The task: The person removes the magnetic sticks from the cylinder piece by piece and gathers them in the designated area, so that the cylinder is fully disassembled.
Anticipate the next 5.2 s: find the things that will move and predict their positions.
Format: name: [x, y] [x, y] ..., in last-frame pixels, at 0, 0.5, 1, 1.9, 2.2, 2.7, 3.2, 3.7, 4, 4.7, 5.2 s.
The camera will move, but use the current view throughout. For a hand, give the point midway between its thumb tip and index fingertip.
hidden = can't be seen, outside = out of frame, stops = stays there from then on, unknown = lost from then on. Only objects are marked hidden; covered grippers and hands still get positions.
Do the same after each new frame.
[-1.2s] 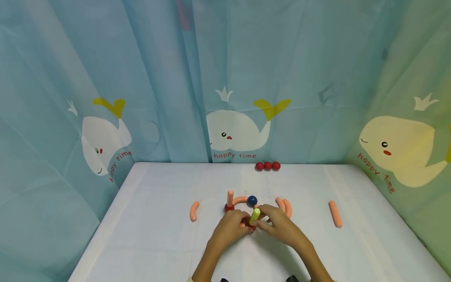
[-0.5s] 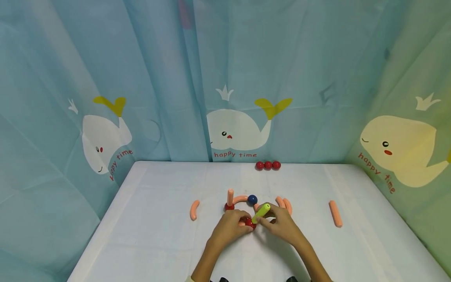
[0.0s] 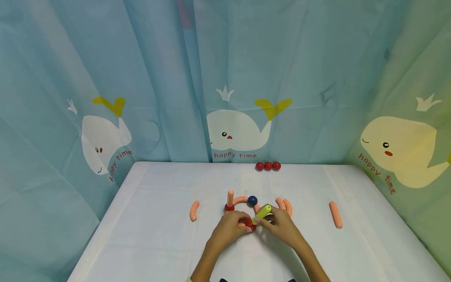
lime green straight stick: [261, 215] [262, 214] [261, 214] [268, 207] [281, 202] [326, 201] [346, 211] [343, 216] stops
right hand: [264, 219] [264, 219] [264, 219] [273, 208] [285, 203] [334, 199] [357, 209] [355, 214] [352, 213] [352, 211] [319, 184]

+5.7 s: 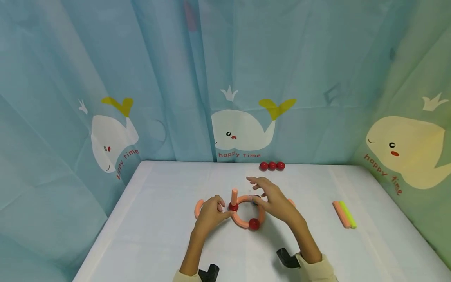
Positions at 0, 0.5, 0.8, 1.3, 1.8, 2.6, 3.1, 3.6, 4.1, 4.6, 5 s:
pink straight stick: [234, 197] [234, 197] [235, 197] [241, 197] [244, 197] [245, 196] [250, 194] [269, 191] [319, 193] [354, 207] [353, 213]
right hand: [257, 188] [242, 194] [244, 195] [247, 199] [248, 200] [251, 199] [256, 196] [276, 189] [328, 192] [365, 206] [364, 212]

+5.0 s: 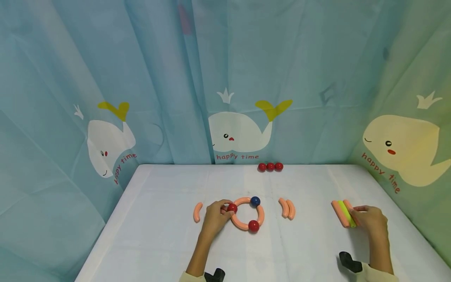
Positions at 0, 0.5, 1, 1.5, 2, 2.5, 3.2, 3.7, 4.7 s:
pink curved stick: [261, 215] [261, 215] [261, 215] [261, 215] hidden hidden hidden hidden [265, 223]
blue magnetic ball: [255, 201] [255, 201] [255, 201] [255, 201] [255, 201] [255, 201] [255, 201] [256, 200] [263, 207]
left hand: [241, 208] [241, 208] [241, 208] [241, 207] [253, 222] [255, 227] [255, 227] [252, 229] [240, 219]
right hand: [363, 211] [363, 212] [347, 194] [275, 208] [260, 226] [259, 227] [260, 227] [261, 226] [268, 209]

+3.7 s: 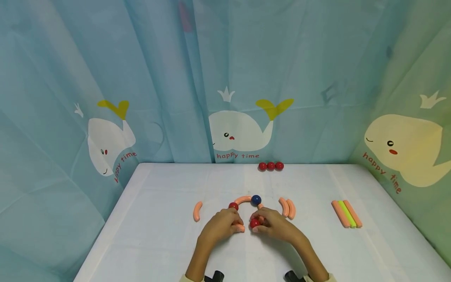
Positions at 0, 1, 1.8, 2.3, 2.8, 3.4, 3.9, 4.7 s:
pink curved stick: [236, 223] [234, 221] [236, 214] [236, 214] [236, 214] [227, 210] [188, 203] [189, 208]
pink curved stick: [243, 199] [249, 203] [263, 217] [263, 217] hidden hidden hidden hidden
pink curved stick: hidden [265, 223] [254, 243] stops
red magnetic ball: [233, 207] [237, 206] [250, 210] stops
red magnetic ball: [255, 223] [251, 230] [239, 233] stops
blue magnetic ball: [256, 200] [263, 207] [268, 233] stops
left hand: [252, 229] [240, 218] [246, 215] [246, 215] [245, 215] [237, 211] [199, 203] [198, 207]
right hand: [261, 226] [268, 209] [266, 211] [258, 209] stops

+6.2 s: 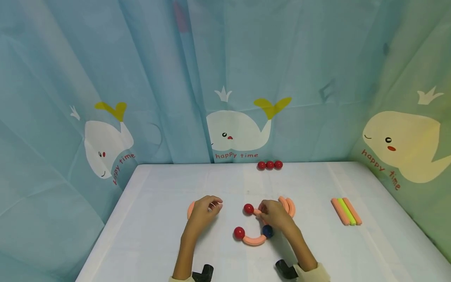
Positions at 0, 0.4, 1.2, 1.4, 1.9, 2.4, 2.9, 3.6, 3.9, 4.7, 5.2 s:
red magnetic ball: [248, 209] [243, 214] [241, 216] [241, 216] [235, 209] [238, 192] [245, 175] [249, 168] stops
red magnetic ball: [239, 233] [243, 243] [245, 246] stops
left hand: [230, 205] [244, 214] [252, 217] [252, 217] [247, 210] [248, 193] [255, 176] [256, 170] [256, 170] [257, 180] [252, 207]

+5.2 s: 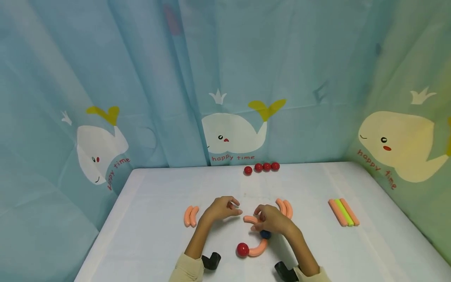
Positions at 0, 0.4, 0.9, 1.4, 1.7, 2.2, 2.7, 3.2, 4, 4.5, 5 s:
pink curved stick: [253, 220] [254, 220] [246, 219] [236, 223] [236, 223] [236, 223] [234, 223] [228, 217] [179, 213] [181, 215] [182, 215]
pink curved stick: [259, 250] [260, 249] [262, 243] [261, 235] stops
red magnetic ball: [242, 250] [243, 250] [247, 252] [259, 250] stops
blue magnetic ball: [265, 233] [263, 229] [260, 223] [250, 219] stops
left hand: [249, 209] [244, 221] [245, 219] [248, 223] [248, 224] [248, 223] [246, 223] [240, 215] [189, 210] stops
right hand: [262, 223] [270, 232] [265, 226] [257, 220] stops

